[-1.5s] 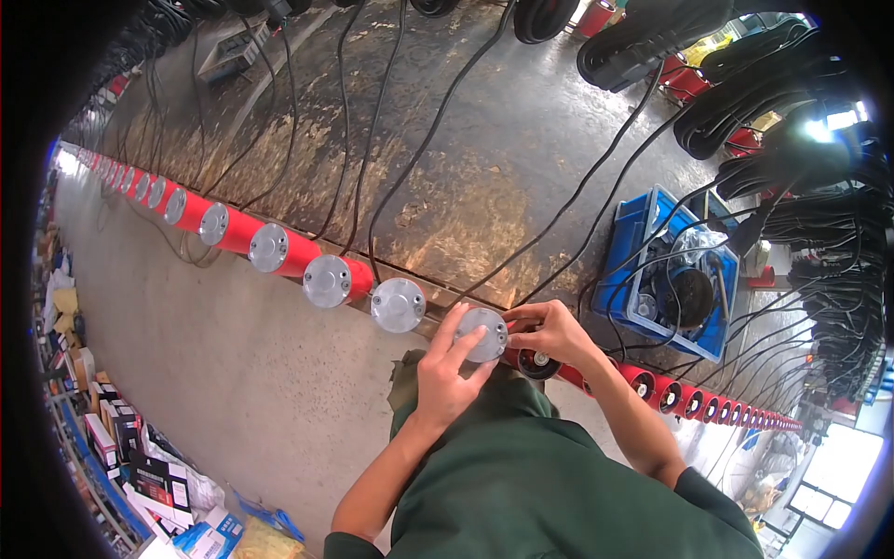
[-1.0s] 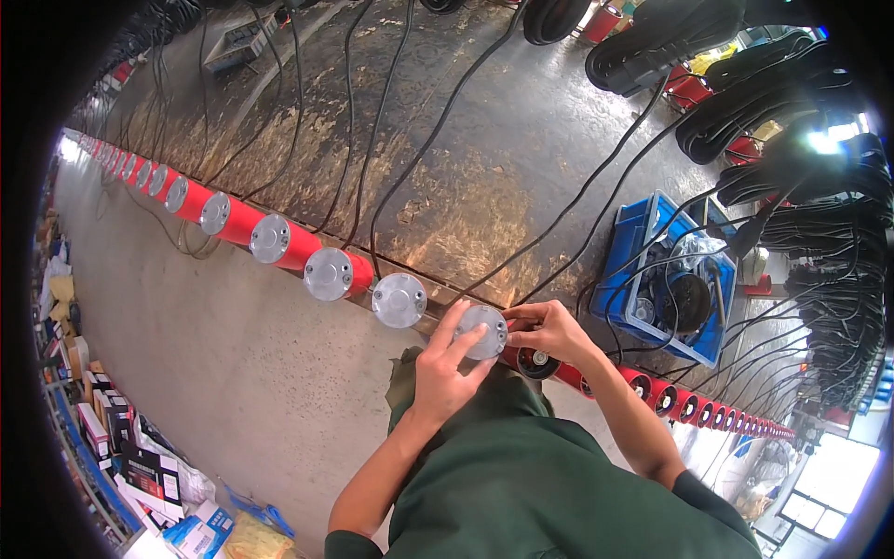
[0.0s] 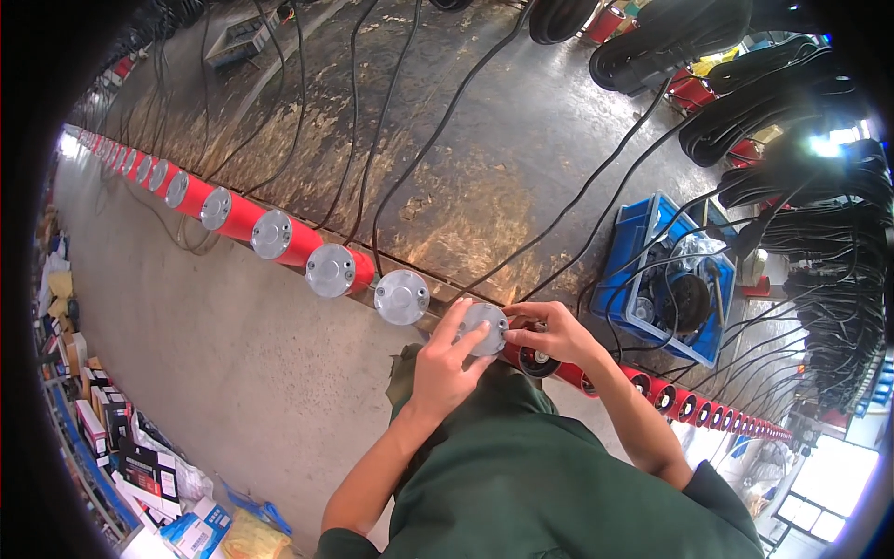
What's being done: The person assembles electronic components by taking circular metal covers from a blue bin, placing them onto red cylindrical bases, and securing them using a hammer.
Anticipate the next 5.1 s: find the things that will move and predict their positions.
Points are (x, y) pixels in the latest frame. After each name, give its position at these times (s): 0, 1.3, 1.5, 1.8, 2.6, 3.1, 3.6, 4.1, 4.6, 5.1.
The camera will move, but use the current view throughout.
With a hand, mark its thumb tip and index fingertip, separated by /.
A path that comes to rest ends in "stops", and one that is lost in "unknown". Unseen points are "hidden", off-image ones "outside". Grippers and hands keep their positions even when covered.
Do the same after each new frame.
hammer with wooden handle: (721, 291) (734, 350) (644, 339) (524, 358) (522, 354) (522, 362) (540, 347) (538, 347) (531, 346) (525, 341)
left hand: (487, 359)/(486, 325) (511, 357)/(471, 291) (510, 352)/(477, 293) (508, 346)/(478, 294) (509, 347)/(479, 296) (507, 348)/(476, 295) (508, 344)/(475, 297) stops
right hand: (509, 336)/(503, 319) (721, 336)/(713, 343) (609, 359)/(612, 368) (532, 375)/(545, 365) (530, 373)/(545, 367) (529, 376)/(542, 369) (535, 373)/(546, 365) (539, 370)/(549, 360) (541, 371)/(551, 370) (527, 371)/(530, 364)

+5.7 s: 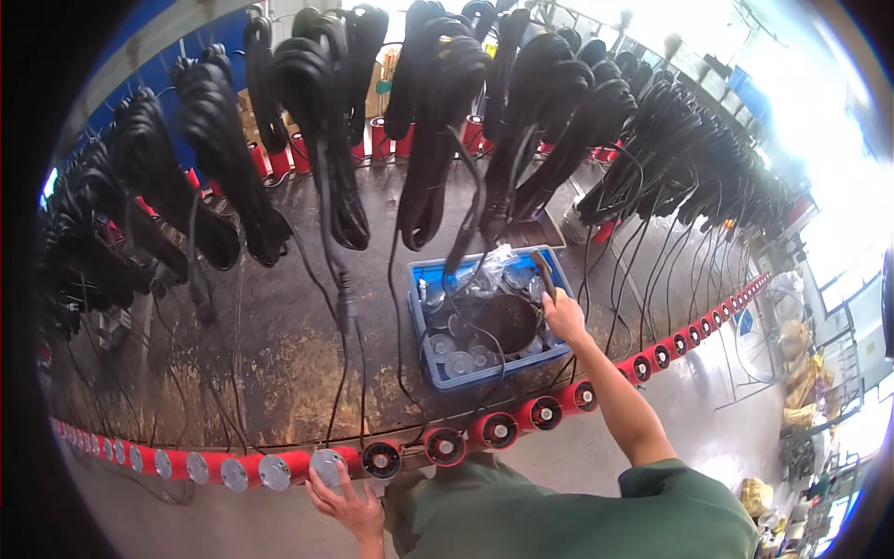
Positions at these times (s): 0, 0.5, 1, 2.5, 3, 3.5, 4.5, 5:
dark metal pliers: hidden hidden (635, 300) (377, 441) (393, 448) (375, 468) (351, 439) (335, 435)
left hand: (365, 485)/(338, 462) (351, 496)/(334, 468) (361, 468)/(310, 458) (371, 461)/(330, 446) stops
right hand: (546, 291)/(551, 303) (547, 321)/(553, 318) (653, 304)/(645, 289) (404, 484)/(406, 476) (412, 449)/(393, 435) (390, 489)/(391, 478) (367, 421)/(334, 424) (364, 450)/(356, 440)

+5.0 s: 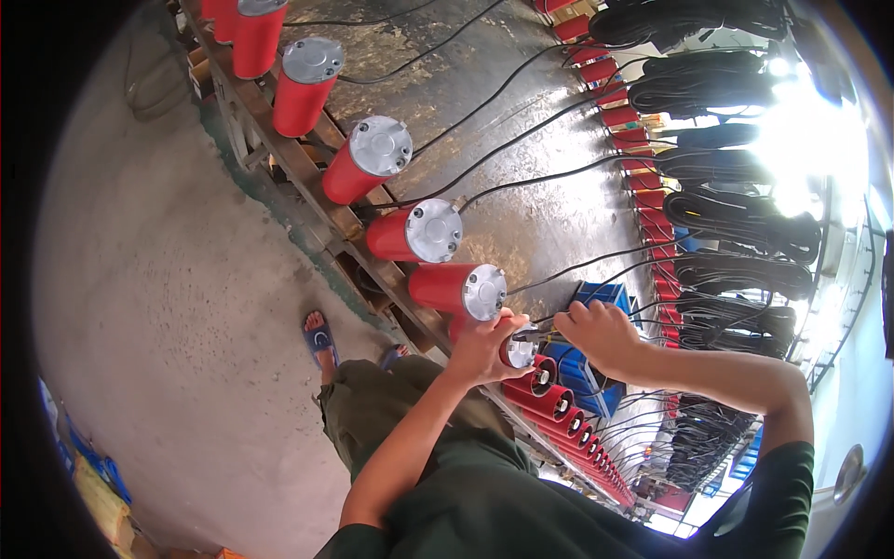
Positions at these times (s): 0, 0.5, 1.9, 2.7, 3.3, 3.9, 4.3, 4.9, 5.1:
round silver metal cover: hidden hidden (575, 334) (623, 386) (615, 398) (610, 407) (593, 407) (490, 411) (492, 400)
dark metal pliers: (546, 328) (547, 362) hidden hidden hidden hidden hidden hidden hidden
left hand: (527, 365)/(524, 321) (521, 364)/(519, 319) (569, 335)/(569, 335) (617, 404)/(628, 371) (611, 413)/(623, 378) (610, 413)/(613, 385) (596, 411)/(592, 381) (494, 412)/(478, 377) (498, 401)/(482, 366)
right hand: (576, 372)/(578, 359) (546, 380)/(550, 387) (589, 349)/(588, 348) (633, 390)/(628, 385) (622, 392)/(627, 385) (590, 369)/(593, 363) (598, 367)/(598, 364) (549, 388)/(558, 382) (528, 389)/(540, 373)

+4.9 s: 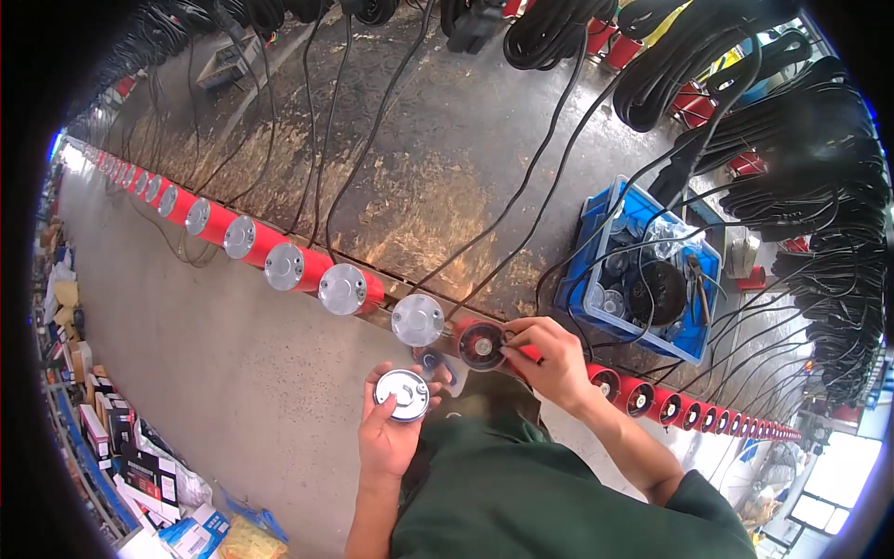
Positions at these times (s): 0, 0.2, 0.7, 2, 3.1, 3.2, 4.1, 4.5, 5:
round silver metal cover: (401, 395) (399, 384) (426, 377) (484, 349) (483, 347) (481, 347) (503, 357) (471, 341) (457, 342)
left hand: (389, 396)/(386, 364) (390, 384)/(387, 352) (421, 378)/(418, 345) (499, 377)/(462, 317) (493, 372)/(471, 328) (492, 371)/(471, 327) (514, 370)/(476, 325) (468, 348)/(452, 315) (473, 362)/(440, 330)
right hand: (509, 353)/(514, 343) (489, 360)/(486, 338) (486, 361)/(483, 335) (511, 348)/(513, 334) (513, 353)/(508, 335) (511, 350)/(506, 336) (484, 317)/(477, 314) (544, 293)/(544, 278) (682, 312)/(699, 283)

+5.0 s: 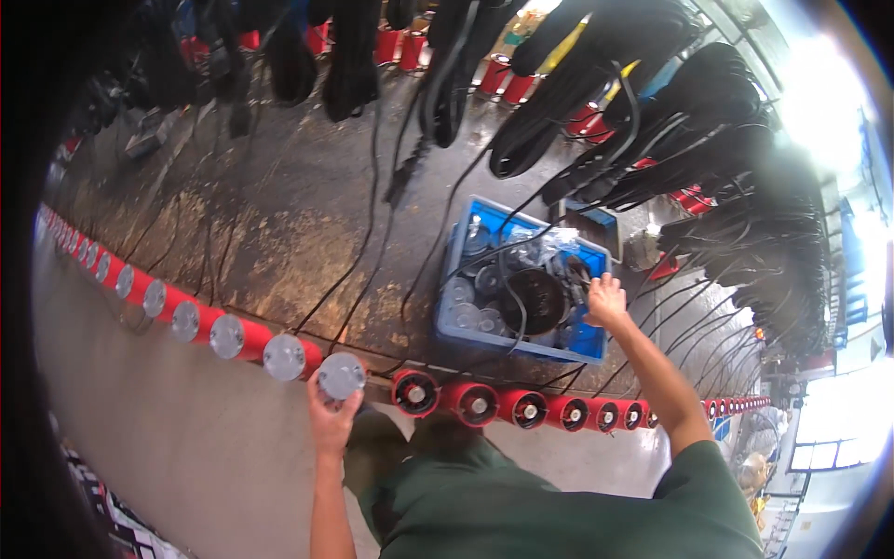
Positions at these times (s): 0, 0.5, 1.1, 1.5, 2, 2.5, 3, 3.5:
round silver metal cover: (341, 376) (361, 372) (351, 373) (352, 372) (352, 371) (355, 373) stops
dark metal pliers: (583, 282) (447, 361) (416, 388) (436, 391) (441, 360) (404, 390) (390, 354) (386, 360)
left hand: (356, 393)/(326, 367) (388, 384)/(344, 343) (393, 384)/(355, 347) (396, 384)/(357, 347) (396, 384)/(357, 348) (395, 385)/(359, 348) (396, 383)/(358, 346) (400, 383)/(365, 344)
right hand: (584, 318)/(598, 286) (471, 376)/(432, 337) (429, 426)/(438, 418) (459, 407)/(454, 379) (468, 382)/(450, 361) (412, 417)/(417, 415) (430, 345)/(388, 331) (418, 388)/(415, 374)

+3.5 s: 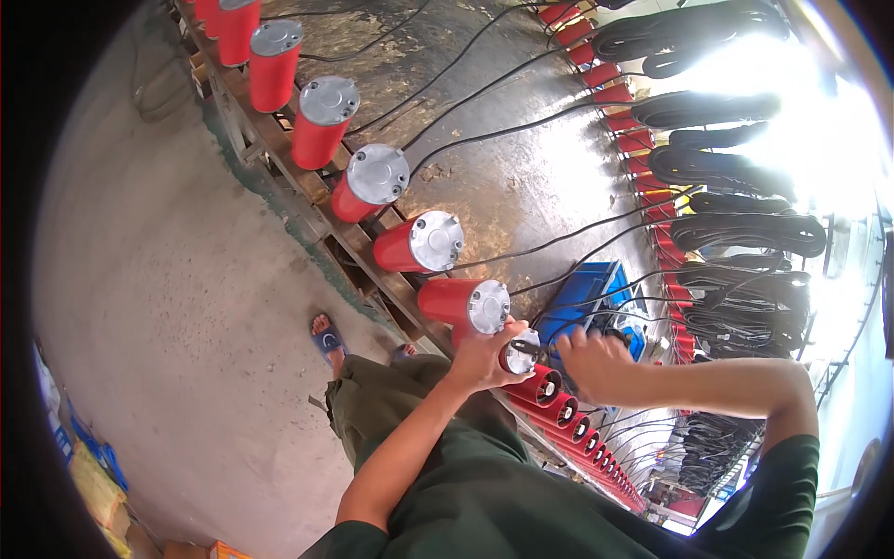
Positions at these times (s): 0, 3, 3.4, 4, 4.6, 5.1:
round silver metal cover: (521, 351) (547, 358) stops
round silver metal cover: hidden hidden hidden hidden (557, 316) (548, 257)
right hand: (567, 386)/(571, 374) (578, 328)/(582, 328) (572, 333)/(572, 332) (607, 361)/(605, 357) (599, 384)/(595, 380) (609, 386)/(601, 381)

